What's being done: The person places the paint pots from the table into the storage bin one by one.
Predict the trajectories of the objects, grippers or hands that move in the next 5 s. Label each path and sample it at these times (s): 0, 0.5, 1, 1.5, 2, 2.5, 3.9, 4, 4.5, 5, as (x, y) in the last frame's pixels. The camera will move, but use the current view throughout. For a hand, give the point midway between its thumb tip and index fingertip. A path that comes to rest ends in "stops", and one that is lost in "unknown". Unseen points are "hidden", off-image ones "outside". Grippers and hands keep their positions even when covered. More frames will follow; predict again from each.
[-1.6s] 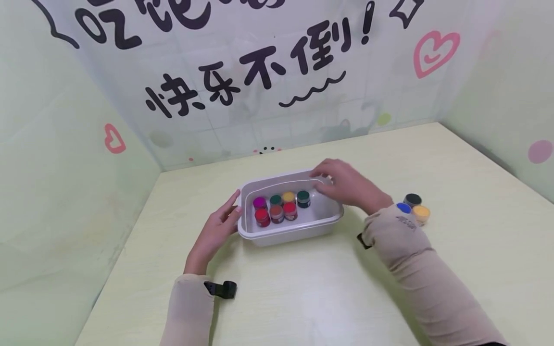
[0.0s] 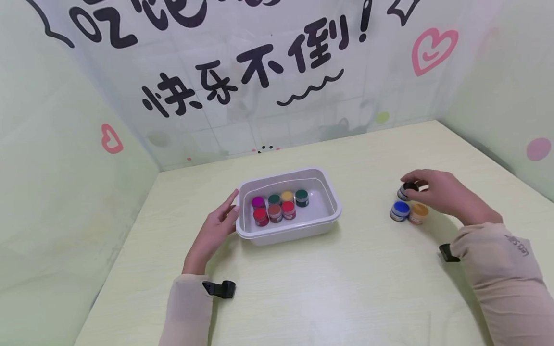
black-lidded paint pot: (408, 191) (359, 174) (312, 190) (303, 204) stops
blue-lidded paint pot: (400, 211) (400, 211) (400, 211) (400, 211) (400, 211) hidden (391, 199) (382, 194) (313, 193) (272, 216)
right hand: (405, 187) (358, 173) (308, 190) (302, 206) (300, 208) (324, 185) (394, 199) (385, 193) (315, 193) (274, 216)

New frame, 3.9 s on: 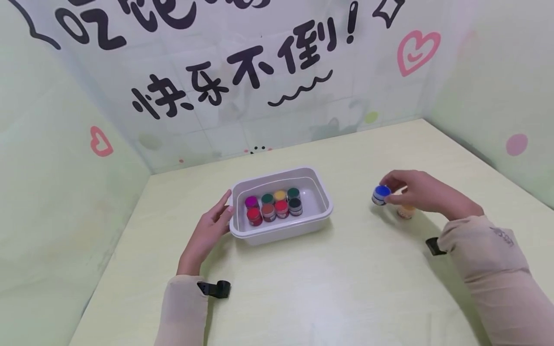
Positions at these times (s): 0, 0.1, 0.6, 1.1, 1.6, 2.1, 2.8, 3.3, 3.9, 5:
blue-lidded paint pot: (381, 195) (372, 190) (305, 190) (266, 214) (254, 225) stops
orange-yellow-lidded paint pot: (406, 210) (406, 210) (406, 210) (406, 210) (406, 210) (406, 210) (406, 208) (407, 206) (397, 195) (276, 211)
right hand: (384, 195) (375, 190) (307, 191) (267, 215) (253, 227) (257, 224) (345, 185) (397, 207) (392, 195) (273, 215)

